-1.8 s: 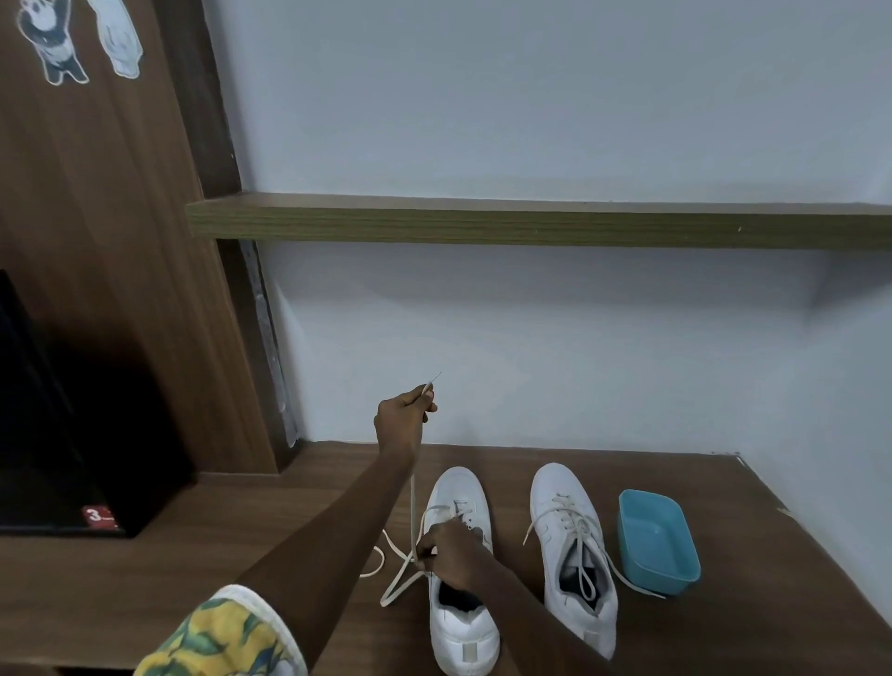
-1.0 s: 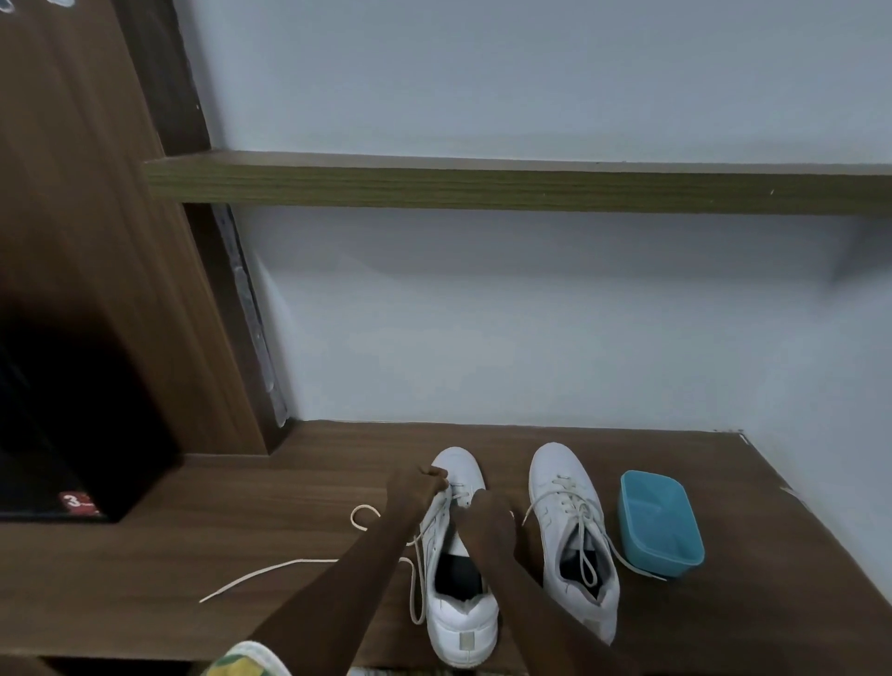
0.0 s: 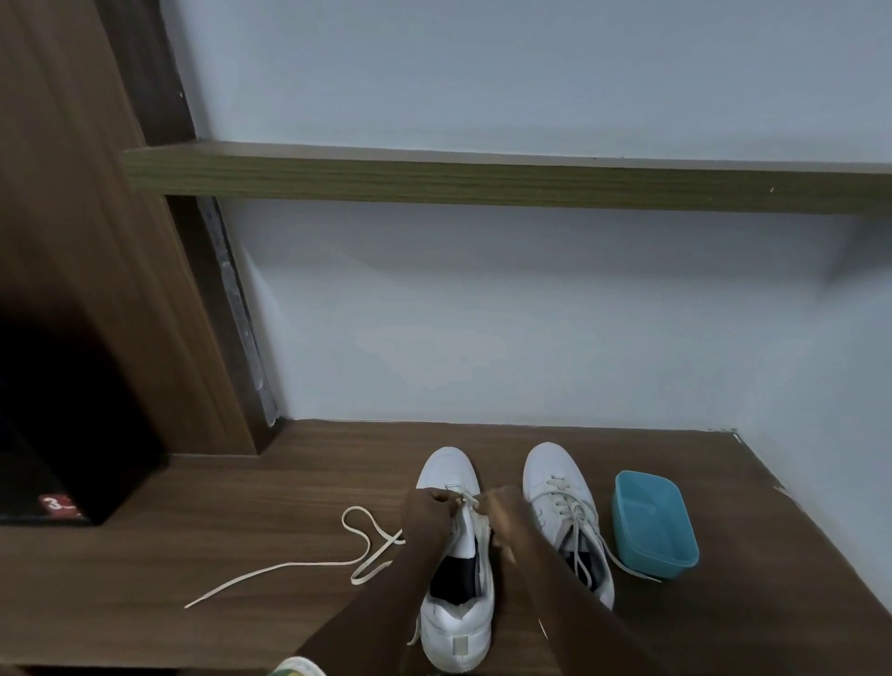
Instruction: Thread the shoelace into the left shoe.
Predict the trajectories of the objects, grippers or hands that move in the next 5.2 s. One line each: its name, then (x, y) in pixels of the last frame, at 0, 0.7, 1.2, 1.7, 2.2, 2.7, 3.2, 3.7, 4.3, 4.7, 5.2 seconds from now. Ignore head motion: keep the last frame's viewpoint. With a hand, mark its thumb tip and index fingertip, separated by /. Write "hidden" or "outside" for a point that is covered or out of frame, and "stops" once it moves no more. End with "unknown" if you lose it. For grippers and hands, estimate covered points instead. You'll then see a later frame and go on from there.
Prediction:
white shoelace: (387, 542) (389, 542) (386, 542) (391, 541) (390, 541) (391, 541) (391, 539) (471, 497) (485, 504) (487, 504) (489, 516)
left hand: (459, 501)/(460, 500) (450, 504)/(456, 502) (441, 503)/(450, 502) (447, 501)/(452, 517) (450, 506)/(460, 523) (451, 506)/(449, 513) (445, 503)/(457, 515) (435, 511)/(450, 500) (440, 501)/(437, 505) (461, 513)/(456, 527) (495, 538)/(458, 516)
right hand: (475, 511)/(469, 508) (466, 506)/(470, 526) (451, 523)/(460, 507) (488, 515)/(490, 522) (483, 521)/(485, 521) (464, 514)/(462, 538) (473, 511)/(471, 506) (510, 496)/(502, 487) (494, 490)/(489, 507) (520, 488)/(520, 485) (516, 483)/(512, 493)

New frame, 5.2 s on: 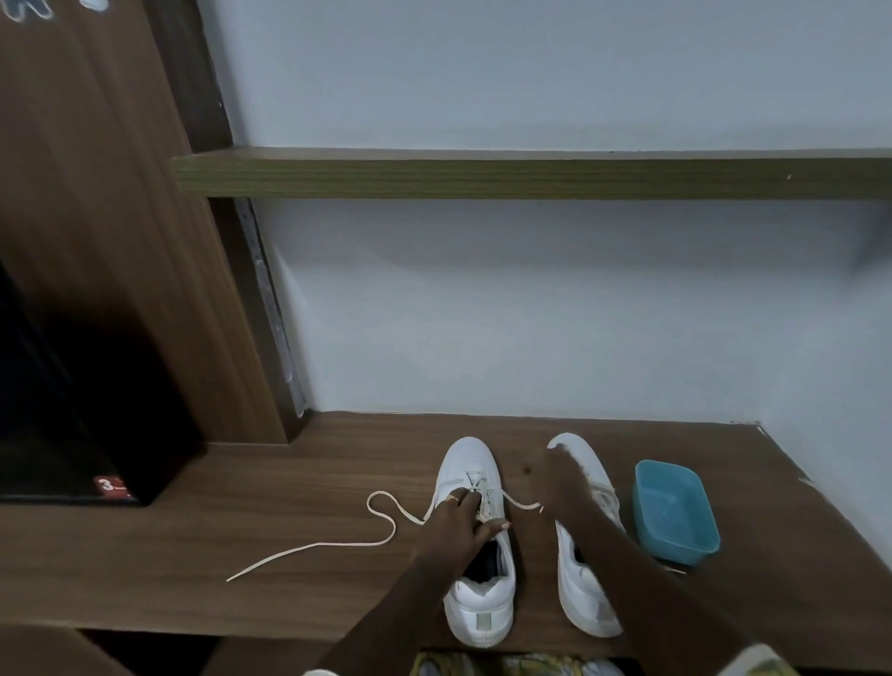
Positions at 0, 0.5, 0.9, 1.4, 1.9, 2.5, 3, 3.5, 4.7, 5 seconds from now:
white shoelace: (510, 500) (509, 493) (509, 517) (512, 501) (483, 492) (478, 491) (476, 493) (437, 491) (447, 443) (436, 448)
left hand: (517, 519)/(480, 500) (463, 508)/(468, 478) (447, 512)/(460, 475) (446, 516)/(459, 477) (452, 492)/(453, 496) (434, 486)/(434, 484) (432, 511)/(425, 512) (455, 493)/(453, 499) (451, 406)/(445, 398) (451, 397)/(425, 383)
right hand: (537, 469)/(533, 479) (547, 484)/(550, 476) (512, 484)/(504, 495) (538, 478)/(535, 481) (507, 489)/(494, 494) (507, 487)/(491, 486) (523, 492)/(502, 483) (483, 486)/(470, 487) (457, 464)/(442, 477) (444, 461)/(436, 475)

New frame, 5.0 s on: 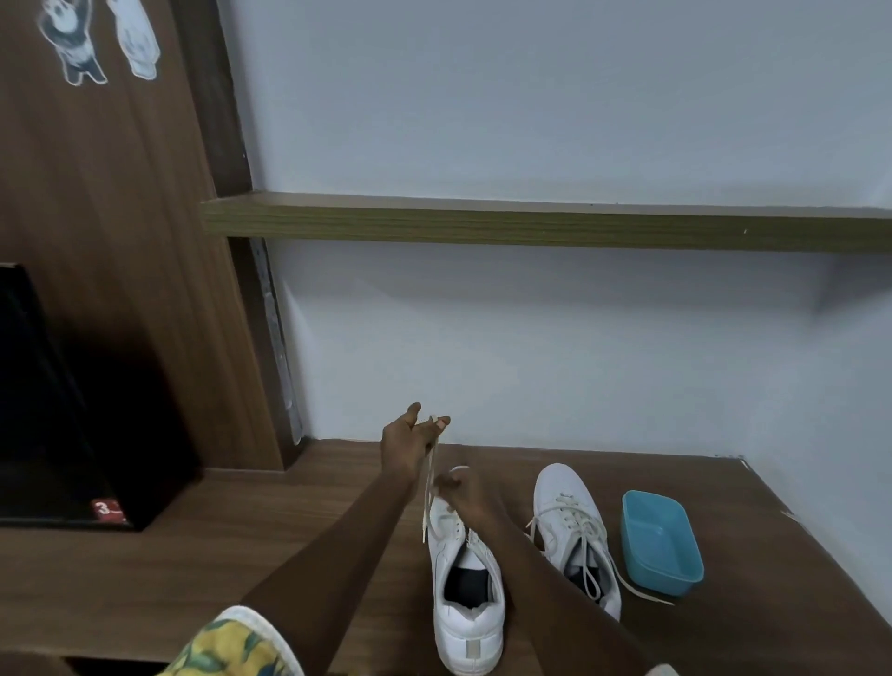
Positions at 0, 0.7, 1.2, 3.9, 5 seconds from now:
white shoelace: (429, 474) (413, 491) (420, 495) (486, 525) (508, 520)
left hand: (445, 425)/(420, 411) (437, 427)/(418, 418) (437, 434)/(420, 422) (467, 515)/(471, 534) (459, 514)/(462, 520)
right hand: (437, 487)/(429, 501) (427, 499)/(421, 505) (428, 536)/(416, 542) unknown

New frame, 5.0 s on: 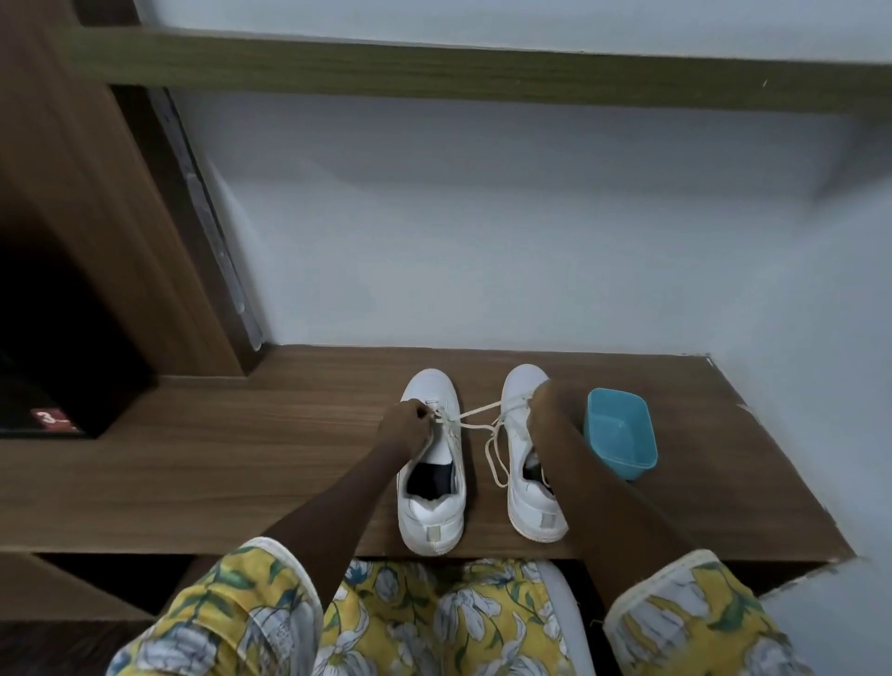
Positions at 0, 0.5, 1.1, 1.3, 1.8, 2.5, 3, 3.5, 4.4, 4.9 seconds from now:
white shoelace: (474, 418) (444, 421) (469, 431) (443, 422) (467, 428) (461, 427) (442, 423) (453, 427) (449, 429) (463, 429)
left hand: (425, 414)/(427, 420) (425, 426)/(435, 424) (413, 420)/(428, 423) (417, 419)/(431, 422) (406, 413)/(410, 408) (385, 419)/(402, 405) (413, 420)/(416, 421) (409, 420)/(415, 413) (434, 420)/(427, 438) (434, 422)/(428, 433)
right hand: (541, 381)/(546, 391) (465, 423)/(447, 419) (511, 443)/(514, 438) (459, 423)/(447, 425) (507, 420)/(512, 416) (496, 420)/(497, 415) (464, 430)/(453, 429) (487, 414)/(487, 406) (462, 426)/(456, 431) (475, 443)/(473, 449)

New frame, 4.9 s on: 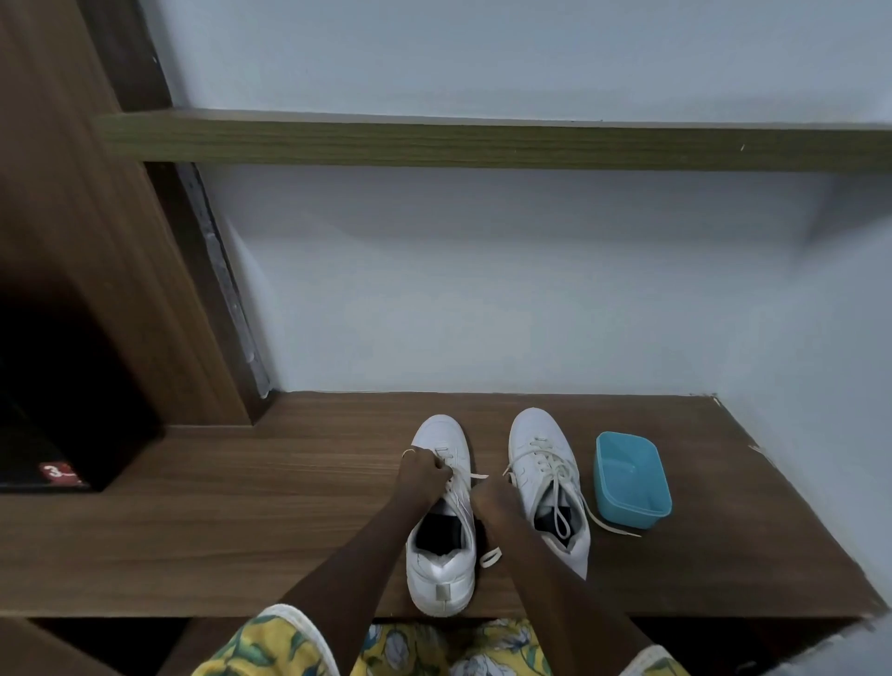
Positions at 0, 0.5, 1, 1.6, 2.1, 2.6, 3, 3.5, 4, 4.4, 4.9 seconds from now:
white shoelace: (471, 477) (473, 478) (496, 513) (495, 450) (498, 459) (494, 451) (491, 460) (489, 480) (475, 488) (440, 469) (427, 470)
left hand: (441, 470)/(436, 482) (443, 473)/(439, 485) (474, 419)/(480, 409) (475, 486)/(477, 490) (507, 389)/(516, 394) (490, 457)/(482, 459) (477, 473)/(443, 436) (457, 498)/(432, 470) (444, 508)/(432, 473) (418, 484)/(426, 489) (414, 492)/(431, 490)
right hand: (483, 491)/(481, 498) (459, 458)/(457, 474) (477, 411)/(477, 406) (500, 353)/(501, 348) (494, 366)/(492, 362) (511, 334)/(505, 328) (520, 313)/(510, 309) (475, 388)/(467, 386) (471, 451)/(458, 447) (443, 472)/(447, 487) (446, 472)/(436, 488)

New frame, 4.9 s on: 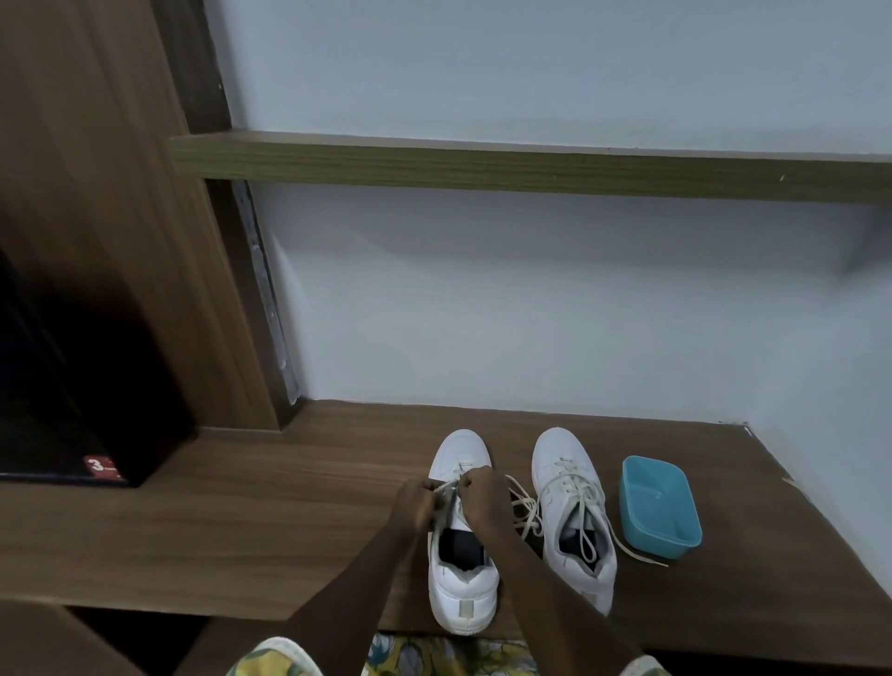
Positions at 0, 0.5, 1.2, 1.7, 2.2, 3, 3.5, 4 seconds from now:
white shoelace: (452, 484) (453, 485) (431, 496) (410, 497) (388, 503) (426, 506) (416, 493) (388, 495)
left hand: (438, 506)/(455, 504) (448, 486)/(451, 496) (381, 477)/(393, 479) (377, 507)/(374, 511) (329, 514)/(312, 517) (427, 488)/(435, 482) (392, 497)/(392, 500) (332, 515)/(320, 522)
right hand: (469, 488)/(460, 502) (460, 486)/(456, 488) (451, 541)/(481, 545) (455, 510)/(487, 503) (457, 512)/(486, 514) (456, 515)/(481, 514) (457, 516)/(486, 510) (457, 517)/(493, 496)

